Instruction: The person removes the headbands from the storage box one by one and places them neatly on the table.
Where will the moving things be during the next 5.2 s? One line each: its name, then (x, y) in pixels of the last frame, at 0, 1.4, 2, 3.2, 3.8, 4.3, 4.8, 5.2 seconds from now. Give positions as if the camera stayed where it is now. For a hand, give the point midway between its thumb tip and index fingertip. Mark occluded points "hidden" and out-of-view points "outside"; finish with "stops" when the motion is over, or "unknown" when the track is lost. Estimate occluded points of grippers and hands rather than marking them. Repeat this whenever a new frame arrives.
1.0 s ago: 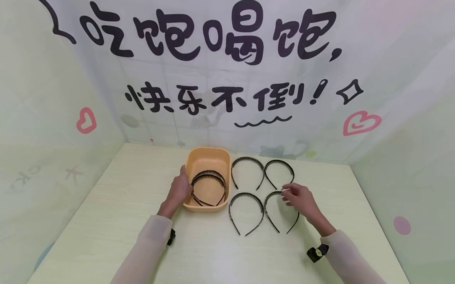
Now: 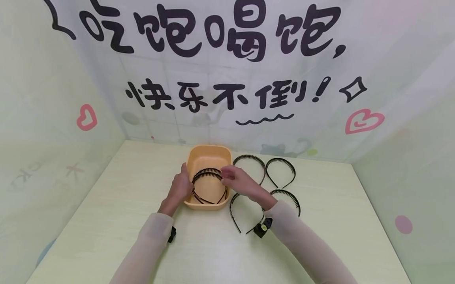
black toothed headband: (210, 184) (206, 183) (206, 183) (206, 181) (208, 177) (228, 169) (254, 168) (268, 169)
right hand: (215, 175) (199, 178) (199, 176) (205, 170) (215, 167) (237, 159) (263, 161) (276, 162)

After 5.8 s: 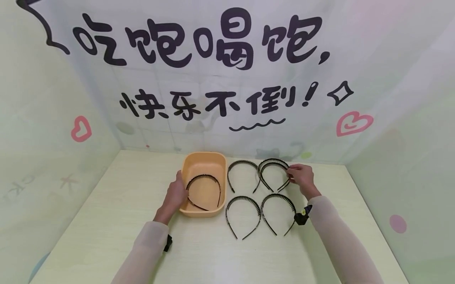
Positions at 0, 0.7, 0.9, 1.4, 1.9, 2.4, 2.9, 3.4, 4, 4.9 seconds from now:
black toothed headband: (274, 174) (287, 172) (290, 172) (301, 173) (308, 179) (307, 179) stops
right hand: (282, 168) (295, 167) (299, 166) (309, 169) (316, 175) (315, 175) (313, 177) (314, 174) (282, 160) (234, 163)

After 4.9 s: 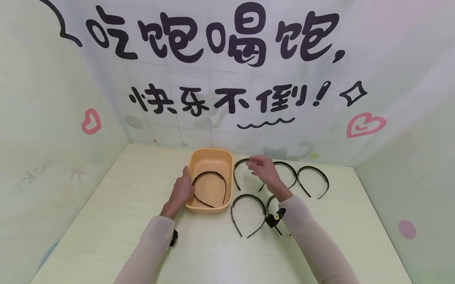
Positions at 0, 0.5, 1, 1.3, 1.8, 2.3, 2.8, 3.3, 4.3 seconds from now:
right hand: (242, 161) (215, 166) (203, 173) (203, 176) (202, 177) (204, 174) (206, 175) (205, 177) (215, 172)

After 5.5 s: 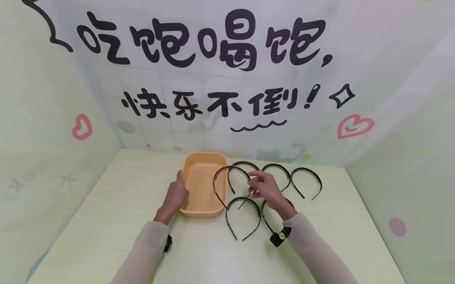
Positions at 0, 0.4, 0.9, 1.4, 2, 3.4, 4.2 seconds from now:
black toothed headband: (232, 186) (241, 191) (254, 195) (271, 201) (286, 207) (314, 217) (316, 221)
right hand: (242, 177) (250, 182) (263, 187) (278, 193) (293, 200) (323, 210) (323, 213)

